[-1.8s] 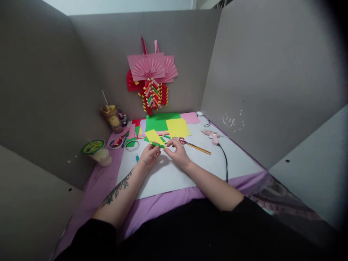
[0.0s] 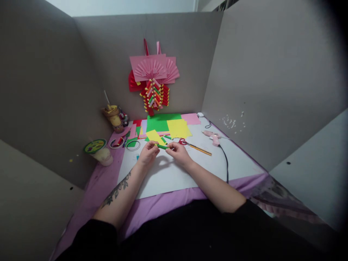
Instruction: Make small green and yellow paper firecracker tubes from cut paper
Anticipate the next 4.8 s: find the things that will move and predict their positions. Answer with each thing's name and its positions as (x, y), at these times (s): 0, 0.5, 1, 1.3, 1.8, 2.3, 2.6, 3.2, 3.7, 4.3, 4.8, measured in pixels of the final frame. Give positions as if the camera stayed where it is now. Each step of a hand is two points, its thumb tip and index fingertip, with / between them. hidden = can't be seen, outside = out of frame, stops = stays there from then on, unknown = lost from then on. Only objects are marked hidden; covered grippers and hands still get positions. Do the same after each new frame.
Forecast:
green paper tube with yellow ends: (162, 146) (163, 144) (164, 145) (165, 146) (167, 149) (167, 149) (168, 150) (169, 151) (169, 151) (163, 150) (164, 155)
left hand: (158, 147)/(155, 144) (160, 147)/(157, 141) (160, 148)/(159, 145) (161, 149)/(159, 146) (163, 151)/(161, 148) (163, 150)/(162, 148) (164, 151)/(163, 149) (164, 151)/(164, 150) (165, 151)/(162, 148) (161, 146)/(157, 143) (164, 149)/(163, 144)
right hand: (165, 150)/(167, 149) (169, 147)/(169, 146) (169, 146)/(171, 143) (168, 147)/(169, 145) (167, 150)/(167, 148) (167, 151)/(167, 147) (167, 151)/(169, 146) (168, 152)/(169, 148) (168, 152)/(169, 148) (164, 155)/(165, 148) (166, 149)/(167, 151)

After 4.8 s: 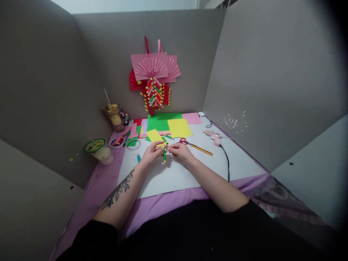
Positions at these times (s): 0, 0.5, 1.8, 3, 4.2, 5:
right hand: (167, 149)/(167, 151) (166, 150)/(168, 153) (167, 148)/(169, 152) (167, 149)/(171, 153) (167, 148)/(170, 152) (164, 155)/(165, 157)

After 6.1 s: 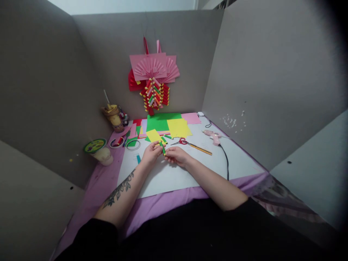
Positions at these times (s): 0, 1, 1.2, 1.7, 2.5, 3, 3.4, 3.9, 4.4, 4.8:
green paper tube with yellow ends: (163, 149) (164, 150) (165, 150) (165, 151) (163, 149) (162, 148) (162, 147) (163, 147) (133, 137) (148, 145)
left hand: (164, 147)/(161, 142) (165, 148)/(163, 143) (166, 148)/(164, 143) (167, 149)/(165, 143) (164, 147)/(162, 141) (162, 146)/(159, 141) (160, 144)/(158, 141) (162, 146)/(161, 142) (130, 132)/(130, 134) (150, 141)/(148, 140)
right hand: (165, 155)/(165, 156) (165, 152)/(166, 155) (166, 152)/(166, 155) (165, 149)/(166, 155) (166, 155)/(167, 156) (164, 154)/(166, 157) (163, 153)/(165, 155) (165, 153)/(164, 156) (163, 156)/(161, 156) (163, 160)/(160, 161)

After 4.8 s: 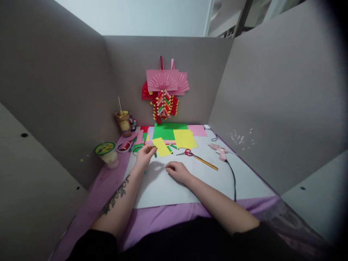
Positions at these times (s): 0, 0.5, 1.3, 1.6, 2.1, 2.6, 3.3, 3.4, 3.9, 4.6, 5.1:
green paper tube with yellow ends: (156, 152) (154, 152) (152, 150) (151, 145) (166, 132) (168, 135) (169, 136) stops
blue patterned pencil: (133, 141) (133, 141) (132, 140) (148, 124) (186, 101) (179, 102) (177, 107) (176, 108) (176, 110) (176, 114) (176, 114)
left hand: (157, 149)/(156, 147) (159, 151)/(160, 149) (149, 144)/(150, 147) (149, 141)/(148, 143) (166, 127)/(169, 130) (169, 130)/(174, 134) (171, 131)/(174, 137) (171, 130)/(174, 137) (173, 132)/(175, 139) (174, 132)/(175, 140) (173, 132)/(172, 140)
right hand: (168, 170)/(165, 170) (166, 172)/(164, 174) (135, 144)/(131, 145) (149, 127)/(146, 127) (189, 108)/(187, 110) (183, 112)/(181, 116) (178, 112)/(178, 120) (177, 112)/(178, 120) (176, 114)/(177, 121) (174, 117)/(176, 123) (174, 117)/(176, 123)

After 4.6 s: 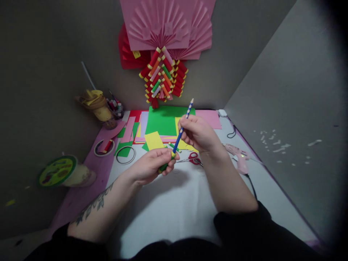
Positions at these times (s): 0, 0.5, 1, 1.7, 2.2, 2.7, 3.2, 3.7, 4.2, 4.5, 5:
green paper tube with yellow ends: (167, 162) (168, 159) (171, 156) (164, 157) (154, 143) (171, 119) (159, 130) (155, 133) (152, 132) (155, 135) (156, 135)
blue patterned pencil: (183, 125) (184, 125) (185, 124) (202, 118) (179, 122) (195, 122) (181, 126) (184, 124) (221, 120) (210, 124) (200, 127)
left hand: (175, 152)/(177, 161) (174, 150)/(170, 162) (177, 153)/(170, 164) (167, 145)/(167, 149) (150, 132)/(153, 136) (144, 130)/(141, 126) (152, 137)/(146, 124) (154, 137)/(152, 131) (151, 136)/(151, 131) (154, 138)/(153, 133) (154, 139)/(153, 133)
right hand: (177, 118)/(180, 127) (177, 116)/(181, 126) (177, 116)/(182, 126) (202, 102)/(199, 120) (169, 130)/(168, 130) (172, 126)/(172, 124) (165, 134)/(164, 131) (167, 133)/(165, 130) (231, 113)/(192, 118) (216, 114)/(188, 124) (176, 126)/(180, 129)

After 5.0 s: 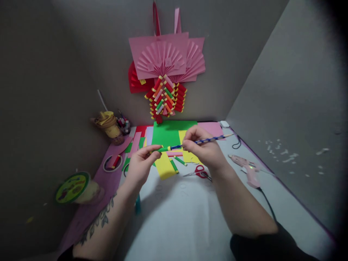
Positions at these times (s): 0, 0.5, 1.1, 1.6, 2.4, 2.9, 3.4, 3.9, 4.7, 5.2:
green paper tube with yellow ends: (163, 149) (163, 149) (167, 157) (167, 158) (168, 159) (172, 170) (168, 159) (171, 161) (150, 144) (143, 140)
blue patterned pencil: (202, 141) (186, 138) (176, 143) (175, 146) (176, 148) (188, 161) (180, 148) (180, 149) (180, 138) hidden
left hand: (160, 153)/(159, 147) (162, 153)/(160, 147) (167, 161)/(173, 159) (169, 161)/(171, 162) (170, 162)/(174, 162) (173, 174)/(172, 180) (169, 162)/(169, 165) (172, 164)/(174, 167) (152, 150)/(157, 144) (140, 144)/(143, 140)
right hand: (181, 141)/(185, 143) (174, 143)/(176, 141) (171, 145)/(170, 148) (169, 147)/(169, 151) (170, 147)/(170, 151) (184, 169)/(179, 174) (171, 154)/(174, 150) (174, 153)/(178, 148) (185, 132)/(189, 129) (146, 136)/(148, 140)

